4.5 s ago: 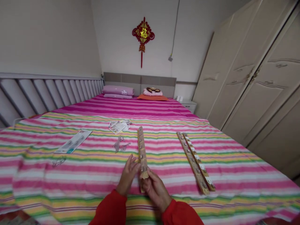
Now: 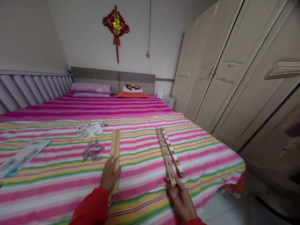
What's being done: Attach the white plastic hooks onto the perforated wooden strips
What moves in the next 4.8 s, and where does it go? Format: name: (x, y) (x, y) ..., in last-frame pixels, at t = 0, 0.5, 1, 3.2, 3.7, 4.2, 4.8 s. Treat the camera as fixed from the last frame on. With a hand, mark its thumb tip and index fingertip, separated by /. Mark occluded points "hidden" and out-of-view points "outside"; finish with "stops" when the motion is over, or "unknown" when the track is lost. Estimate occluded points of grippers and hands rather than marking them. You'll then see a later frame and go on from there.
perforated wooden strip: (165, 154) (151, 157) (111, 149) (105, 171) (110, 173) (116, 168) (123, 163)
left hand: (118, 166)/(118, 157) (119, 166)/(117, 160) (114, 165)/(113, 158) (93, 138)/(96, 143) (90, 134)/(94, 140) (95, 140)/(97, 139) (120, 167)/(121, 158)
right hand: (173, 176)/(171, 176) (154, 180)/(151, 179) (108, 177)/(109, 171) (111, 208)/(109, 194) unknown

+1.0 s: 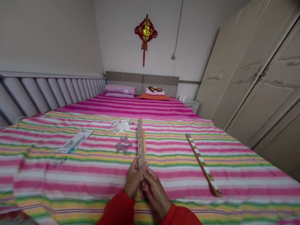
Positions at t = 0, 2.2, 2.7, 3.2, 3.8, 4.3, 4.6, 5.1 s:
perforated wooden strip: (141, 146) (135, 165) (136, 168) (142, 165) (150, 162) stops
perforated wooden strip: (202, 162) (202, 162) (202, 162) (202, 162) (202, 162) (202, 162) (203, 162) (180, 155)
left hand: (146, 162)/(143, 155) (125, 133)/(127, 138) (124, 129)/(125, 135) (127, 135)/(128, 134) (148, 165)/(148, 156) (148, 168)/(149, 158) stops
right hand: (142, 172)/(141, 166) (145, 202)/(140, 187) unknown

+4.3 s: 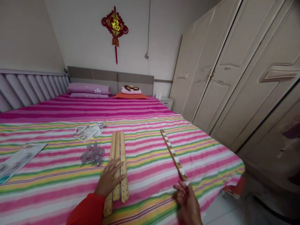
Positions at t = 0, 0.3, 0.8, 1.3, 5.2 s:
perforated wooden strip: (173, 154) (174, 154) (153, 153) (110, 153) hidden
left hand: (123, 174)/(124, 162) (123, 174)/(124, 163) (123, 173)/(123, 163) (116, 168)/(113, 158) (101, 141)/(102, 140)
right hand: (186, 180)/(179, 182) (182, 173)/(182, 173) (161, 179)/(161, 178) (113, 178)/(111, 173) unknown

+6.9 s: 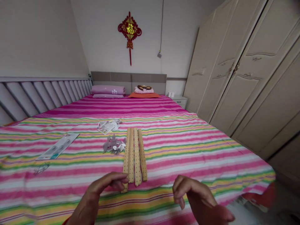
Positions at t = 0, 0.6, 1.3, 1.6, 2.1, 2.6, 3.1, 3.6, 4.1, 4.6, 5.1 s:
white plastic hook: hidden hidden hidden (118, 147) (115, 148) (118, 158) (122, 164) (134, 164) (141, 168) (142, 170) (145, 172)
left hand: (90, 194)/(122, 177) (106, 160)/(111, 176) (121, 149)/(123, 148) (118, 146)/(117, 146) (115, 148)/(114, 148) (118, 158)/(115, 161) (120, 163)/(118, 166) (117, 159)/(117, 159) (137, 168)/(135, 164) (144, 172)/(141, 167) (146, 169)/(144, 166)

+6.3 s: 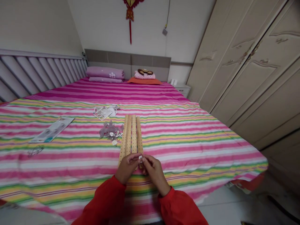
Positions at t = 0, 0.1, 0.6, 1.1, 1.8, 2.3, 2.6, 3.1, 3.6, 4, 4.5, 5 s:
left hand: (143, 160)/(143, 155) (144, 162)/(143, 155) (142, 161)/(140, 151) (139, 155)/(139, 151) (137, 162)/(142, 158) (138, 162)/(141, 157) (138, 162)/(140, 158) (138, 162)/(141, 158) (138, 163)/(143, 158) (139, 165)/(144, 158) (136, 162)/(138, 158) (137, 163)/(140, 160)
right hand: (142, 158)/(139, 157) (143, 157)/(140, 160) (143, 160)/(143, 157) (145, 160)/(145, 162) (140, 158)/(145, 160) (146, 157)/(146, 165) (144, 157)/(146, 164) (143, 158)/(146, 164) (143, 159)/(146, 165) (145, 161)/(144, 169) (147, 160)/(146, 164) (143, 154)/(145, 162)

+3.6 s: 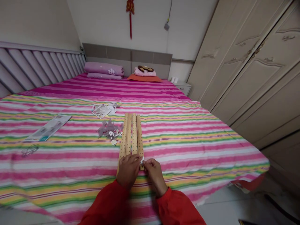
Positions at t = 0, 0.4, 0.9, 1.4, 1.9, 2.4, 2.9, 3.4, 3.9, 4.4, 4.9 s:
perforated wooden strip: (140, 140) (140, 140) (140, 140) (140, 140) (140, 140) (140, 141) (140, 142) (146, 143) stops
white plastic hook: (113, 142) (113, 142) (113, 142) (113, 142) (113, 142) (113, 142) (113, 142) (113, 142) (112, 144) (111, 145) (133, 158)
left hand: (138, 163)/(143, 158) (139, 166)/(144, 158) (136, 163)/(138, 159) (137, 164)/(140, 160) (136, 164)/(141, 157) (135, 165)/(141, 157) (134, 162)/(140, 155) (139, 163)/(146, 156) (112, 147)/(118, 139) (112, 146)/(114, 142) (132, 157)/(133, 152)
right hand: (143, 159)/(146, 166) (145, 162)/(144, 170) (147, 160)/(146, 164) (143, 155)/(145, 163) (142, 155)/(145, 163) (143, 159)/(144, 163) (141, 170)/(139, 166) (145, 171)/(145, 168) (151, 168)/(152, 165) (151, 164)/(152, 163) (137, 163)/(134, 155)

